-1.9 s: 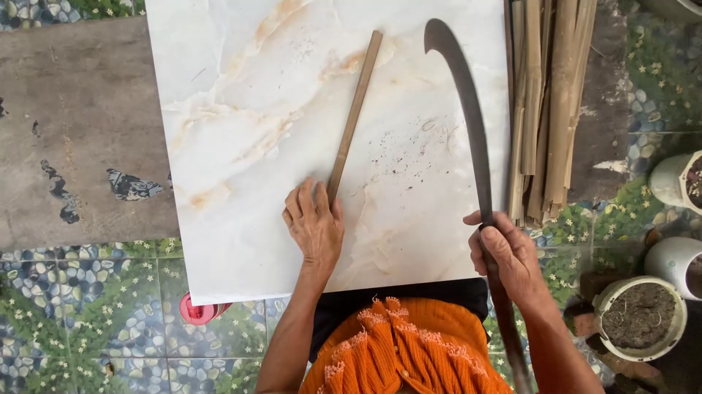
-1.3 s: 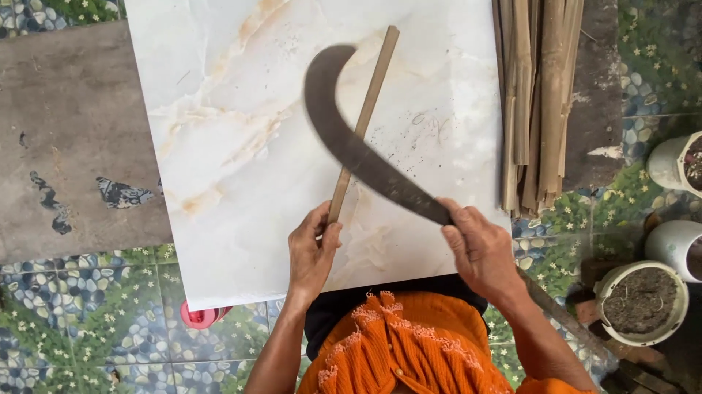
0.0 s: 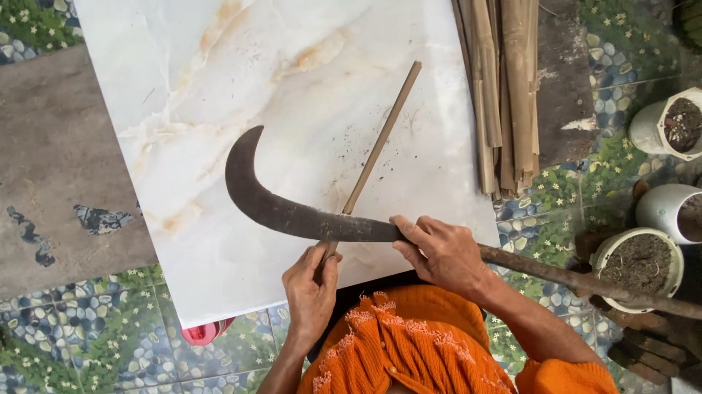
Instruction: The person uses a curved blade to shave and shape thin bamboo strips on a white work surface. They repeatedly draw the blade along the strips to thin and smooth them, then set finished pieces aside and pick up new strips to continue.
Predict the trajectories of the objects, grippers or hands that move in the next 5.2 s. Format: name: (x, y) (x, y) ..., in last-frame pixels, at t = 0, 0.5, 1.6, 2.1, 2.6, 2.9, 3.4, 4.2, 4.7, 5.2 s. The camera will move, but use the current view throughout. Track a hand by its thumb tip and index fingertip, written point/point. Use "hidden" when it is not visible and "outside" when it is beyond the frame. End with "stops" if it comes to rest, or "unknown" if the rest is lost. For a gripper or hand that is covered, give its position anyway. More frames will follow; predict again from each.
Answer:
curved billhook blade with long wooden handle: (367, 230) (401, 171) (387, 200) (376, 209) (431, 113) (373, 209) (418, 113) (412, 125) (393, 189) (387, 188)
thin bamboo strip: (366, 173) (369, 192) (363, 203) (358, 196) (364, 211) (355, 195) (354, 211) (353, 210) (351, 200) (337, 181)
left hand: (331, 256)/(334, 242) (335, 281)/(330, 254) (335, 277)/(344, 251) (344, 265)/(354, 238) (334, 300)/(345, 272) (336, 263)/(356, 248) (331, 295)/(347, 298) (328, 296)/(344, 300) (334, 268)/(346, 279) (320, 235)/(337, 247)
right hand: (396, 244)/(394, 217) (428, 186)/(424, 179) (423, 215)/(420, 189) (412, 224)/(407, 195) (455, 141)/(462, 111) (407, 223)/(403, 196) (443, 137)/(448, 111) (441, 149)/(443, 124) (427, 203)/(420, 183) (416, 209)/(412, 189)

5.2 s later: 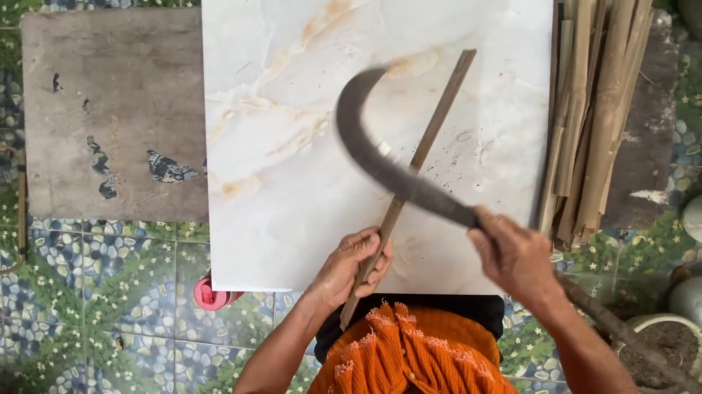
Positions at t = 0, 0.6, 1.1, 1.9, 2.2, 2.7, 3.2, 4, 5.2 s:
curved billhook blade with long wooden handle: (448, 207) (495, 169) (457, 214) (427, 237) (506, 179) (416, 245) (475, 179) (470, 182) (458, 203)
thin bamboo strip: (404, 188) (395, 234) (410, 221) (416, 210) (411, 233) (417, 212) (388, 241) (391, 265) (384, 253)
left hand: (375, 235)/(387, 251) (361, 276)/(371, 300) (378, 255)/(389, 290) (384, 246)/(400, 276) (383, 262)/(396, 293) (393, 246)/(409, 270) (363, 279)/(386, 279) (363, 297)/(386, 282) (334, 279)/(350, 269)
right hand: (472, 234)/(473, 214) (515, 199)/(514, 184) (485, 237)/(485, 214) (458, 261)/(457, 235) (528, 203)/(525, 189) (448, 266)/(448, 240) (499, 203)/(501, 186) (496, 220)/(494, 173) (477, 241)/(473, 211)

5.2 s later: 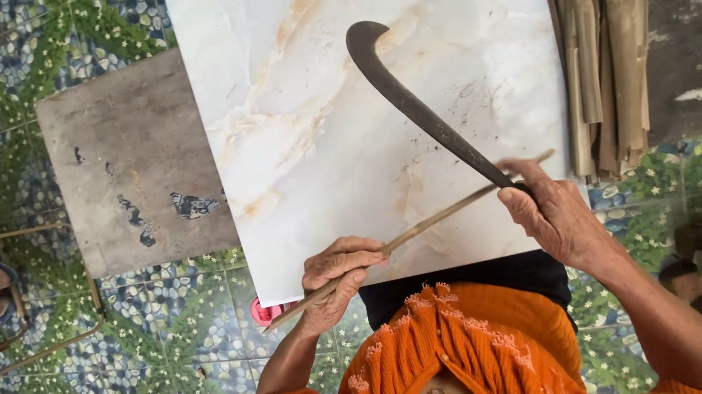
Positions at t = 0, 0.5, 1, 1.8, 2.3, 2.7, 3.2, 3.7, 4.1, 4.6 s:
curved billhook blade with long wooden handle: (477, 162) (442, 219) (448, 194) (425, 238) (450, 181) (444, 180) (428, 237) (449, 186) (451, 183) (425, 230)
thin bamboo strip: (410, 233) (393, 239) (377, 239) (359, 264) (362, 257) (343, 248) (365, 240) (379, 225) (372, 240) (356, 229)
left hand: (364, 271)/(377, 257) (393, 273)/(380, 253) (378, 266)/(362, 251) (363, 286)/(352, 271) (334, 361)/(331, 331) (300, 348)/(297, 331) (358, 288)/(356, 273) (363, 288)/(364, 270) (340, 311)/(348, 288) (345, 270)/(340, 259)
right hand: (507, 197)/(497, 167) (482, 242)/(468, 244) (484, 218)/(473, 234) (471, 263)/(456, 275) (480, 206)/(473, 216) (488, 209)/(468, 213) (472, 256)/(454, 260) (492, 216)/(472, 223) (496, 213)/(473, 219) (461, 245)/(446, 246)

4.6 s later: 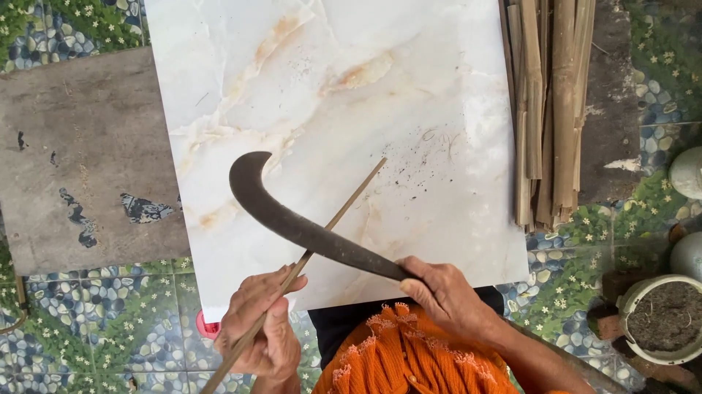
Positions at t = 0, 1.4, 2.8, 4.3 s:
thin bamboo strip: (301, 265) (309, 269) (312, 250) (306, 263)
left hand: (285, 306)/(281, 294) (293, 329)/(291, 313) (280, 313)/(289, 306) (289, 293)/(282, 289)

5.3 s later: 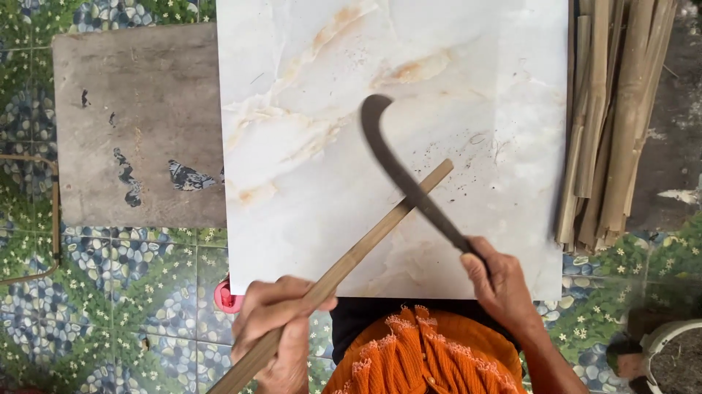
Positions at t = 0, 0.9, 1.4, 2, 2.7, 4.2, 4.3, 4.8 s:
curved billhook blade with long wooden handle: (444, 225) (466, 198) (427, 238) (401, 273) (411, 265) (458, 228) (458, 228) (460, 222)
thin bamboo strip: (342, 268) (344, 254) (347, 245) (344, 247) (353, 243) (367, 189) (362, 195) (389, 161)
left hand: (305, 316)/(312, 307) (274, 322)/(272, 309) (278, 289)/(301, 277) (327, 277)/(318, 268) (320, 299)/(303, 280) (413, 217)/(406, 211) (412, 227)/(421, 227) (369, 237)/(363, 208)
right hand: (467, 258)/(456, 252) (481, 230)/(472, 228) (456, 265)/(444, 248) (434, 292)/(421, 274) (443, 283)/(428, 277) (480, 255)/(450, 263) (477, 255)/(447, 263) (478, 258)/(482, 232)

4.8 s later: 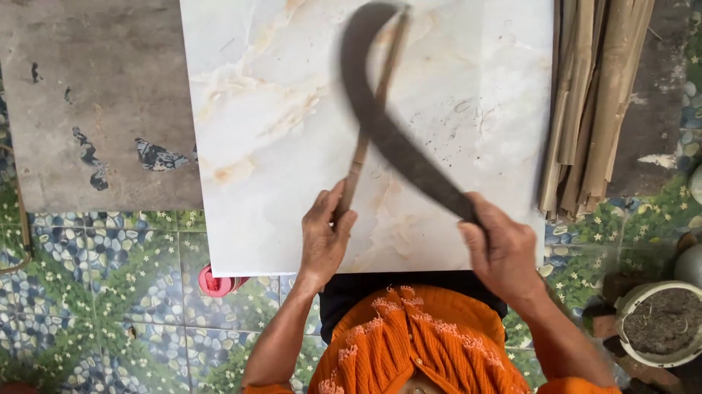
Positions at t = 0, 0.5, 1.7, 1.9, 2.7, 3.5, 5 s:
curved billhook blade with long wooden handle: (442, 190) (470, 145) (410, 206) (430, 176) (433, 176) (409, 217) (494, 148)
thin bamboo strip: (367, 129) (397, 188) (396, 187) (383, 194) (378, 165) (394, 188) (403, 213)
left hand: (350, 210)/(342, 180) (356, 265)/(356, 265) (356, 253)/(353, 249) (344, 259)/(340, 257) (347, 243)/(360, 227) (370, 231)/(395, 240) (352, 281)/(361, 293)
right hand: (460, 226)/(464, 200) (495, 178)/(497, 152) (439, 227)/(431, 202) (456, 200)/(456, 171) (459, 203)/(463, 176) (437, 236)/(433, 210) (516, 177)/(518, 157)

